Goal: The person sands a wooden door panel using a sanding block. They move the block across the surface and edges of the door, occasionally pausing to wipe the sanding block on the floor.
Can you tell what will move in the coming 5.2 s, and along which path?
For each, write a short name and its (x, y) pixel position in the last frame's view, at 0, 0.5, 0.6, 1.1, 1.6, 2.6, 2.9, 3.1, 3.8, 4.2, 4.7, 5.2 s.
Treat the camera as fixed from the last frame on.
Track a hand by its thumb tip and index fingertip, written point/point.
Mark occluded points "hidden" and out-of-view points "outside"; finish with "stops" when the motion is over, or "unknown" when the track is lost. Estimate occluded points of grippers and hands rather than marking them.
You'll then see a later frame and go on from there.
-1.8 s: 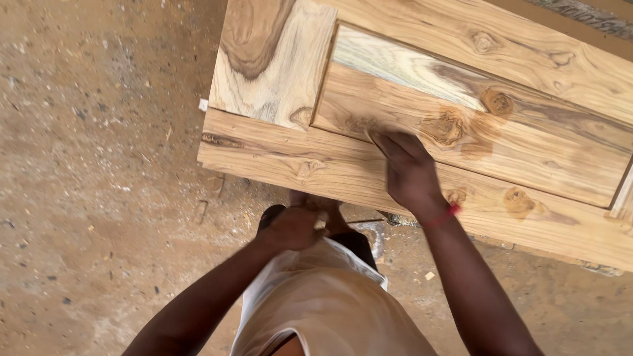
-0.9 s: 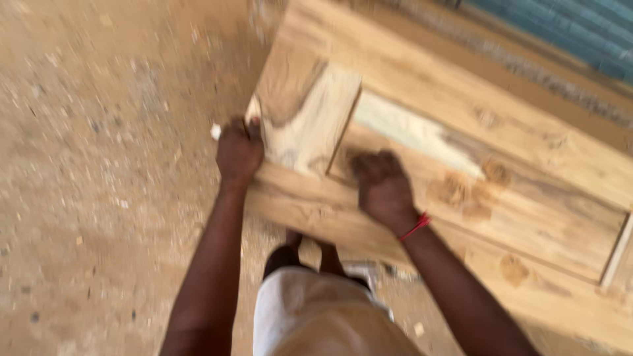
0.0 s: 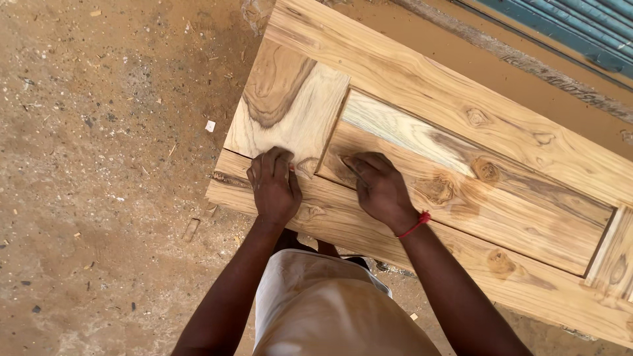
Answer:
small flat metal scraper with putty: (348, 163) (338, 160) (331, 167) (356, 164) (387, 198) (301, 230) (320, 233) (292, 220) (306, 254) (293, 226) (290, 209) (354, 243)
left hand: (293, 168)/(291, 154) (296, 175)/(291, 156) (296, 175)/(291, 156) (297, 177)/(292, 160) (298, 176)/(293, 161) (283, 175)/(284, 164) (272, 173)/(272, 166) (256, 175)/(258, 168) (222, 173)/(225, 173) (222, 174)/(221, 172) (225, 172)/(225, 172) (226, 174)/(228, 174)
right hand: (359, 175)/(346, 160) (351, 173)/(338, 160) (347, 175)/(330, 163) (379, 174)/(353, 166) (404, 202)/(382, 195) (315, 244)/(303, 228) (333, 245)/(316, 231) (309, 234)/(294, 222) (320, 262)/(307, 246) (309, 238)/(293, 231) (314, 211)/(294, 211) (373, 249)/(352, 242)

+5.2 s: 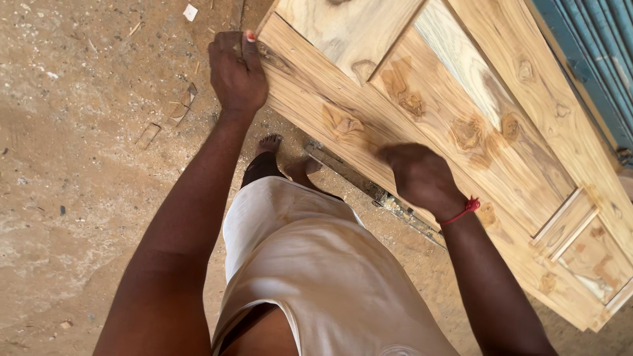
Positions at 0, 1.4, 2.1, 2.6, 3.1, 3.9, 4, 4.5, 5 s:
small flat metal scraper with putty: (382, 154) (434, 186) (497, 239) (482, 215) (496, 218) (454, 214) (455, 212) (468, 181) (383, 112)
left hand: (249, 36)/(246, 40) (243, 33)/(243, 40) (258, 52)/(260, 67) (247, 49)/(254, 58) (250, 51)/(255, 69) (249, 44)/(249, 58) (250, 42)/(249, 58) (251, 32)/(253, 50) (235, 40)/(252, 54)
right hand: (402, 163)/(379, 153) (417, 209)/(411, 197) (501, 247)/(502, 233) (480, 219)/(483, 206) (500, 231)/(496, 213) (456, 224)/(453, 206) (457, 221)/(457, 204) (468, 185)/(469, 170) (379, 116)/(376, 100)

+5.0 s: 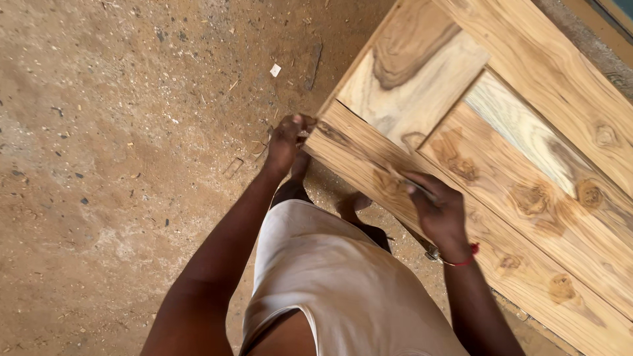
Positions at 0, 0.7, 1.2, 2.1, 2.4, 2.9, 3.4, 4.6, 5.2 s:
small flat metal scraper with putty: (410, 183) (428, 189) (455, 219) (378, 158) (359, 152) (348, 126) (357, 138) (322, 116) (307, 98)
left hand: (297, 118)/(310, 127) (356, 152)/(333, 91) (332, 106)/(333, 104) (299, 106)/(302, 108) (291, 82)/(296, 81) (262, 68)/(265, 66) (255, 55)/(258, 55) stops
right hand: (407, 186)/(405, 172) (427, 190)/(430, 178) (455, 220)/(466, 218) (362, 161)/(379, 174) (354, 150)/(360, 146) (347, 123)/(350, 120) (346, 131)/(344, 126) (325, 116)/(324, 118) (321, 121)/(327, 106)

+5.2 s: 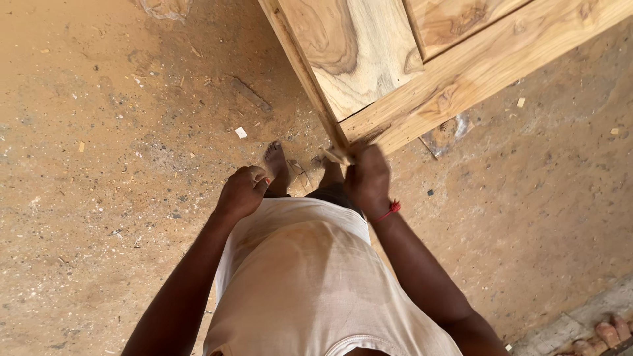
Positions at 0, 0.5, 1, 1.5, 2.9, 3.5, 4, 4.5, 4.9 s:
small flat metal scraper with putty: (341, 156) (387, 126) (352, 151) (390, 126) (392, 115) (488, 118) (489, 102) (502, 103) (512, 105)
left hand: (265, 180)/(263, 174) (264, 183)/(261, 178) (261, 182)/(258, 177) (262, 182)/(257, 178) (262, 181)/(257, 176) (307, 114)/(304, 98) (429, 80)/(450, 42) (357, 126)/(328, 54) (343, 171)/(333, 124)
right hand: (367, 152)/(359, 143) (375, 136)/(382, 141) (368, 148)/(368, 147) (386, 124)/(388, 125) (388, 120)/(388, 118) (458, 122)/(466, 122) (479, 111)/(481, 114) (478, 112)/(480, 112) (500, 107)/(503, 104)

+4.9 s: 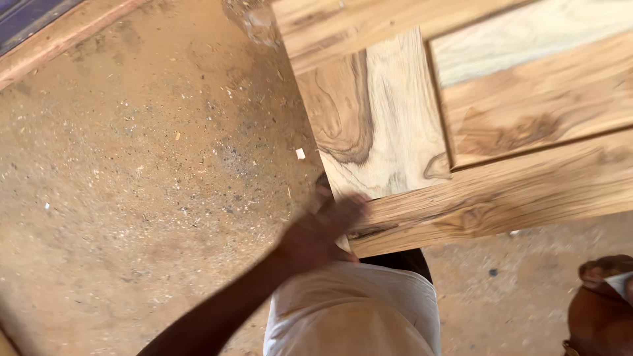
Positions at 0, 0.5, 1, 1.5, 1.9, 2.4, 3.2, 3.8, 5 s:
small flat metal scraper with putty: (620, 284) outside (617, 68) (351, 11) outside (345, 6) outside outside outside
left hand: (351, 259)/(360, 205) (430, 183)/(418, 119) (257, 63)/(246, 59) (385, 105)/(349, 79) stops
right hand: (599, 276)/(605, 275) outside (611, 85)/outside (379, 22)/(359, 11) (375, 10)/outside outside/(344, 1) (434, 11)/(409, 6) outside outside

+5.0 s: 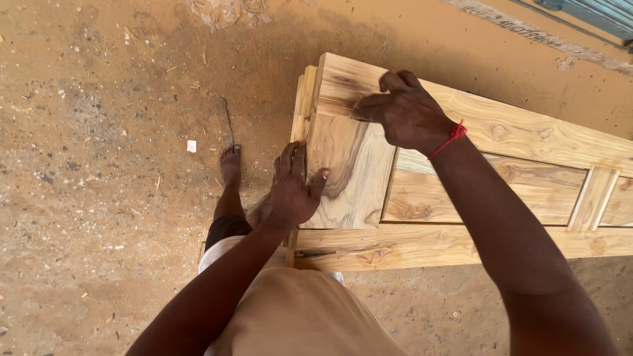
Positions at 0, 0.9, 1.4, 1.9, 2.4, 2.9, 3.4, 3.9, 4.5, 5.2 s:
small flat metal scraper with putty: (360, 112) (378, 75) (335, 90) (343, 72) (388, 92) (342, 86) (407, 117) (378, 130) (348, 110) (341, 118)
left hand: (327, 173)/(301, 144) (327, 174)/(301, 145) (325, 170)/(298, 142) (323, 170)/(297, 143) (326, 172)/(300, 143) (327, 170)/(300, 143) (329, 173)/(302, 145) (329, 172)/(303, 145) (320, 165)/(298, 148) (312, 163)/(302, 149)
right hand: (388, 121)/(360, 114) (384, 89)/(370, 76) (348, 94)/(337, 77) (353, 76)/(351, 80) (414, 96)/(388, 97) (369, 87)/(344, 86) (408, 135)/(400, 120) (394, 139)/(386, 123) (355, 137)/(346, 117) (361, 123)/(345, 125)

